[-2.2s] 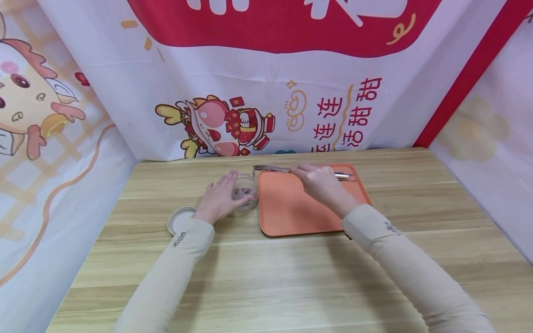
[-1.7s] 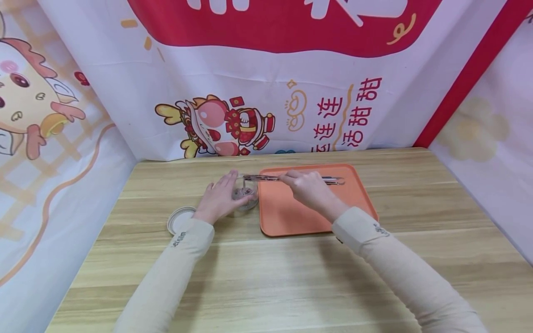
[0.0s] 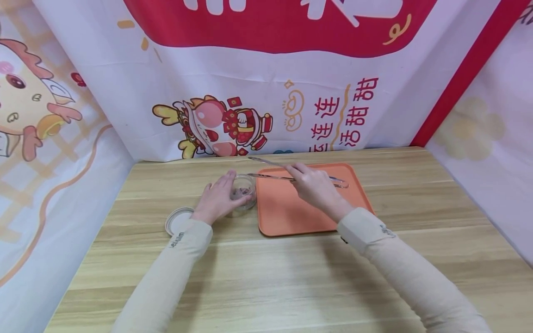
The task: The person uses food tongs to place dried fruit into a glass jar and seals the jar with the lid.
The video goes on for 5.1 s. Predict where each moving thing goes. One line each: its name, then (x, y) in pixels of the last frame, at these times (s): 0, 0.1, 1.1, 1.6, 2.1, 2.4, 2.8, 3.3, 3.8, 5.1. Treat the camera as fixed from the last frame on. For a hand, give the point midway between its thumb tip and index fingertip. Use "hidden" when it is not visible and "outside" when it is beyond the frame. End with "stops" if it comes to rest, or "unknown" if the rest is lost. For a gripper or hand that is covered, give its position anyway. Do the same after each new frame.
metal food tongs: (297, 176) (302, 175) (371, 170) (396, 183) (402, 195) (402, 196) (400, 199) (400, 200) (401, 200) (404, 204)
right hand: (283, 173) (287, 171) (356, 162) (384, 174) (394, 189) (394, 191) (393, 196) (393, 197) (393, 199) (343, 159)

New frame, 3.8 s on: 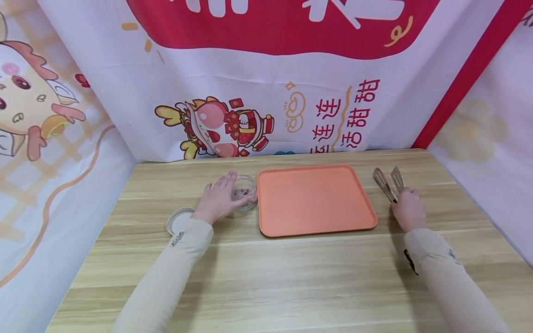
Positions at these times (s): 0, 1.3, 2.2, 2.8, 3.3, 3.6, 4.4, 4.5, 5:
round white jar lid: (181, 222) (181, 222) (181, 222) (186, 222) (188, 221) (191, 216) (194, 202) (196, 201) (198, 197)
right hand: (394, 201) (345, 160) (274, 178) (253, 188) (247, 190) (245, 191) (240, 190) stops

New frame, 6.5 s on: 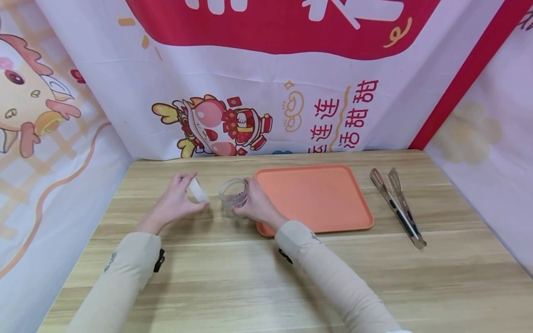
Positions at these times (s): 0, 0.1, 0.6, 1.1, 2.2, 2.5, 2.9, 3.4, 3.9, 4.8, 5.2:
round white jar lid: (198, 191) (199, 189) (209, 189) (220, 191) (225, 193) (226, 193) (227, 194) stops
left hand: (198, 187) (199, 187) (211, 186) (219, 187) (225, 189) (226, 190) (227, 188) (229, 186) stops

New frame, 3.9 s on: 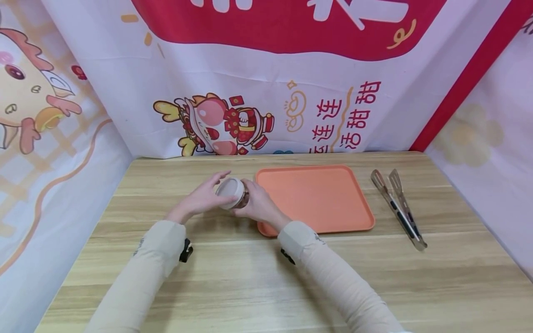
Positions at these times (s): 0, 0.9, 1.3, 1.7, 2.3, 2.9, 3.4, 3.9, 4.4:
left hand: (231, 184) (230, 187) (232, 185) (232, 186) (229, 184) (228, 183) (228, 183) (227, 185) (221, 190)

